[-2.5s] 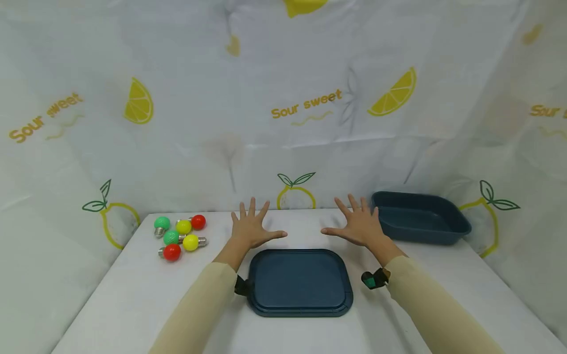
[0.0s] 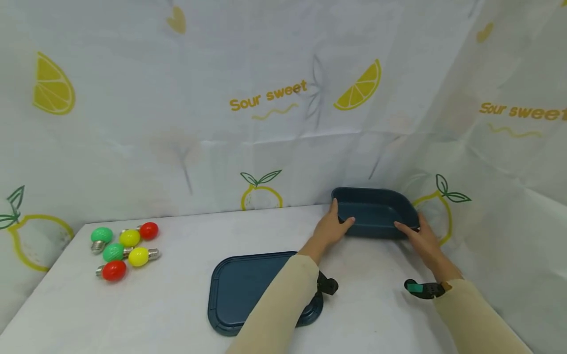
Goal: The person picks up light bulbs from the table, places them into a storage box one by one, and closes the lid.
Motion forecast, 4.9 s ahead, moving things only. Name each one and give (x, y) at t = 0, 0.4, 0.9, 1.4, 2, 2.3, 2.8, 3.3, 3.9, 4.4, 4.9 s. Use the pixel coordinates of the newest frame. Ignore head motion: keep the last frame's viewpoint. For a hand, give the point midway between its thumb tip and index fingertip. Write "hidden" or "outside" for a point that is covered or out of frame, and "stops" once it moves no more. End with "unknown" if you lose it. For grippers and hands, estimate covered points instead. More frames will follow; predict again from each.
dark blue storage box: (375, 212) (367, 213) (352, 215) (336, 216) (314, 217) (304, 216) (282, 218) (265, 219) stops
left hand: (351, 208) (342, 209) (326, 212) (310, 214) (286, 215) (274, 217) (252, 220) (232, 222) (226, 222) stops
right hand: (417, 217) (408, 217) (392, 218) (376, 219) (352, 218) (340, 217) (320, 218) (304, 220) stops

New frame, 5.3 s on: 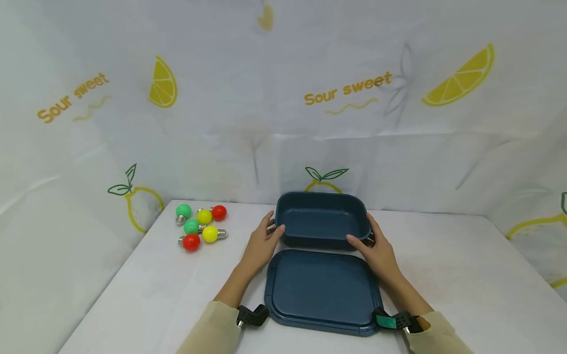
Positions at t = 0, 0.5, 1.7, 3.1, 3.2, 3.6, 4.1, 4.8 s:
yellow light bulb: (212, 234) hidden (221, 236) (260, 208) (266, 205) (289, 202) (295, 204) (300, 212)
left hand: (284, 218) (239, 217) (235, 234) (278, 204) (284, 201) (303, 195) (304, 196) (309, 207)

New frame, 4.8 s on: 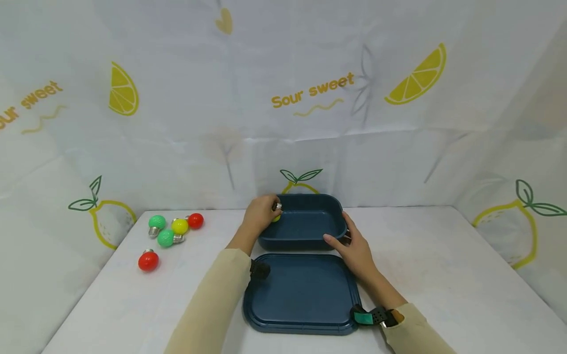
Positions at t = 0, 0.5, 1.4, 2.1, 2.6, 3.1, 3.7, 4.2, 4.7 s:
yellow light bulb: (276, 214) (277, 214) (330, 224) stops
left hand: (286, 209) (287, 209) (267, 205) (203, 219) (163, 227) (160, 239) (165, 250) (165, 255) (160, 256)

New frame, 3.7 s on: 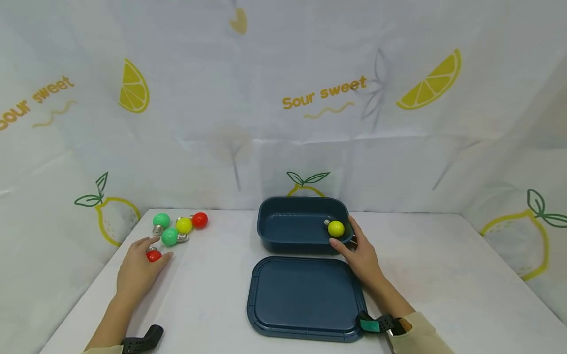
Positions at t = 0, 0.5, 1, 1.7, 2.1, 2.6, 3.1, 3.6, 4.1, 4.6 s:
red light bulb: (153, 256) (153, 256) (149, 259) (154, 251) (168, 244) (189, 234) (220, 220) (252, 211) (282, 208) (306, 208)
left hand: (169, 250) (169, 254) (163, 255) (168, 249) (181, 240) (202, 230) (232, 218) (264, 210) (295, 210) (318, 209)

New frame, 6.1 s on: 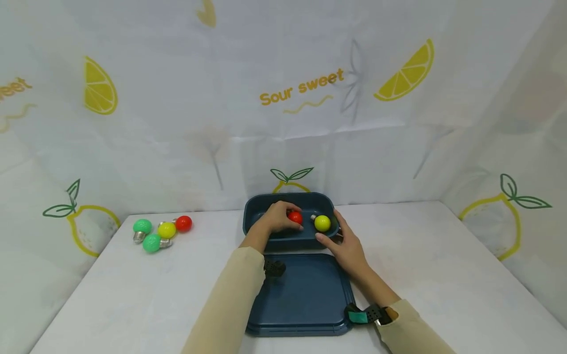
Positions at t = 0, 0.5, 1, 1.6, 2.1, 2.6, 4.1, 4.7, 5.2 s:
green light bulb: (153, 243) (153, 243) (153, 243) (153, 243) (153, 243) (154, 241) (157, 248) (159, 244) (172, 232)
left hand: (309, 220) (308, 216) (286, 205) (209, 226) (179, 232) (172, 238) (175, 248) (177, 243) (191, 231)

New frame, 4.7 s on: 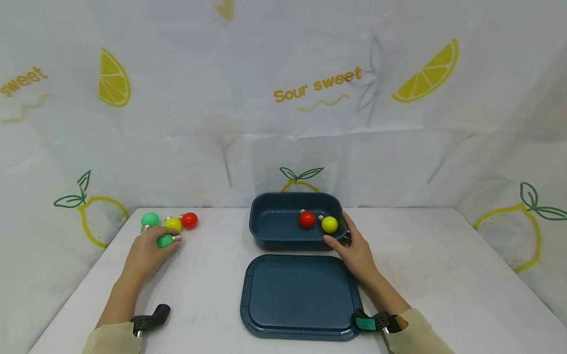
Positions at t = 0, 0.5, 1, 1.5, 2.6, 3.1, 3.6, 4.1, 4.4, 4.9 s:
green light bulb: (167, 240) (181, 229) (219, 214) (250, 206) (285, 209) (290, 209) stops
left hand: (183, 239) (199, 227) (238, 214) (269, 206) (300, 211) (303, 211) stops

